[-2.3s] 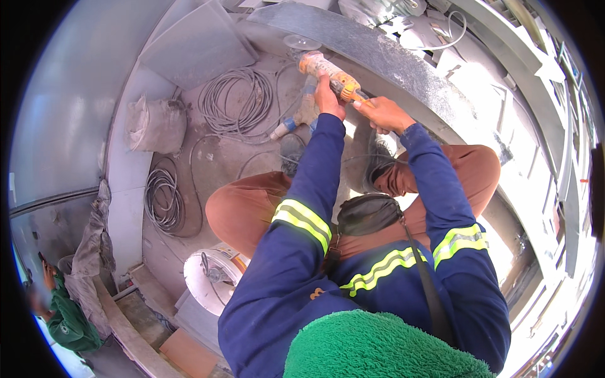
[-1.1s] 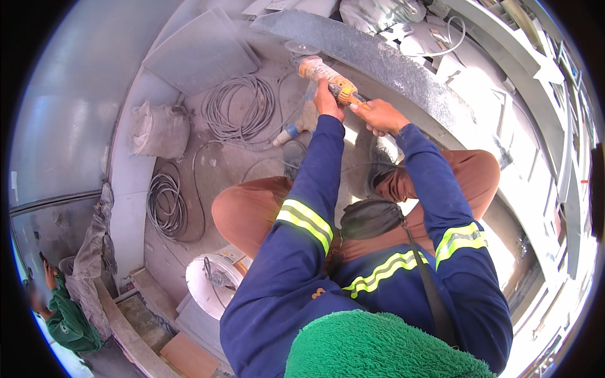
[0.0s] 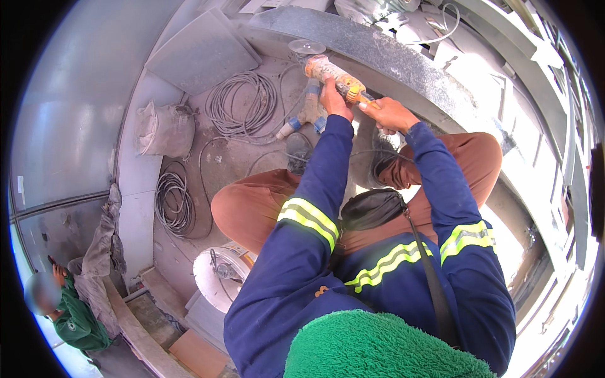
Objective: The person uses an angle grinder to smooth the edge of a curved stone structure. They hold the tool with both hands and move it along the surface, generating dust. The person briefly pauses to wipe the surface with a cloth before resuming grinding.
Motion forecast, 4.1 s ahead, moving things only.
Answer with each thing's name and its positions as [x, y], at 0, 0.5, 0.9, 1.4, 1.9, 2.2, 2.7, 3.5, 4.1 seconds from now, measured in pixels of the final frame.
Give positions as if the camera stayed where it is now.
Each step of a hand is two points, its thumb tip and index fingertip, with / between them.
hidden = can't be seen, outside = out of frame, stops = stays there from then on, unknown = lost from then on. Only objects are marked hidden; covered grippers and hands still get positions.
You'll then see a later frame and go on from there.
right hand: [361, 105]/[372, 116] [357, 98]/[368, 110] [351, 93]/[363, 104] [362, 103]/[374, 115] [367, 106]/[377, 117] [361, 102]/[372, 112] [353, 95]/[362, 104] [367, 107]/[376, 115] [362, 103]/[373, 115]

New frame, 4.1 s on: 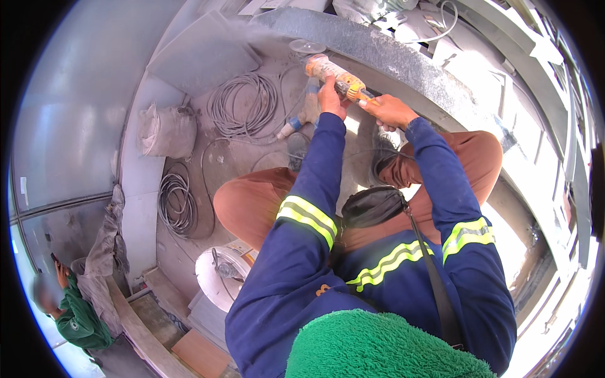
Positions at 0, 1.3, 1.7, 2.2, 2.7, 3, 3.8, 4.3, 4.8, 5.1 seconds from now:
right hand: [360, 102]/[373, 113] [366, 107]/[375, 113] [371, 111]/[380, 120] [359, 101]/[371, 112] [358, 98]/[370, 110] [365, 106]/[375, 116] [365, 107]/[375, 117] [356, 98]/[368, 111] [359, 99]/[369, 113] [364, 105]/[375, 118]

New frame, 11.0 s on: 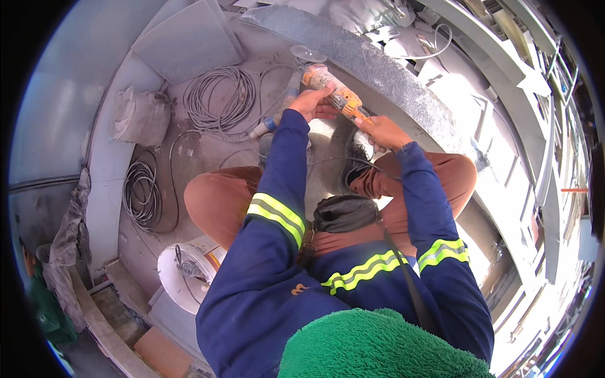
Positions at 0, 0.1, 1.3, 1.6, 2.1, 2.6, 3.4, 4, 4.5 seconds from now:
left hand: [332, 84]/[336, 96] [331, 81]/[335, 92] [333, 79]/[335, 90] [336, 82]/[337, 93] [338, 84]/[338, 94] [331, 76]/[332, 84] [339, 84]/[339, 89] [344, 88]/[344, 93] [335, 78]/[336, 85]

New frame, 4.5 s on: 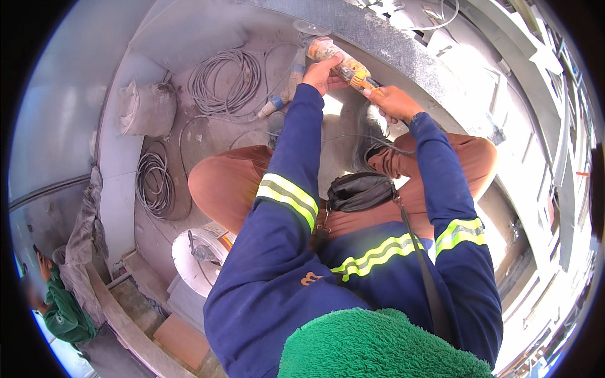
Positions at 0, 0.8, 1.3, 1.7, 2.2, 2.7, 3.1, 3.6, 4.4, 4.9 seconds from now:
yellow angle grinder: [338, 60] [340, 61] [348, 63] [345, 61] [344, 58] [348, 62] [351, 64] [353, 66] [347, 60] [353, 65]
left hand: [340, 54]/[342, 61] [341, 55]/[344, 60] [350, 58]/[351, 63] [347, 55]/[347, 61] [346, 52]/[349, 57] [351, 55]/[351, 60] [353, 58]/[354, 62] [355, 60]/[355, 65] [349, 53]/[350, 59] [356, 60]/[356, 64]
right hand: [364, 91]/[376, 105] [368, 101]/[385, 97] [392, 108]/[393, 99] [388, 106]/[390, 97] [385, 102]/[389, 94] [391, 106]/[393, 97] [394, 108]/[395, 99] [397, 112]/[398, 103] [389, 104]/[391, 95] [396, 111]/[397, 101]

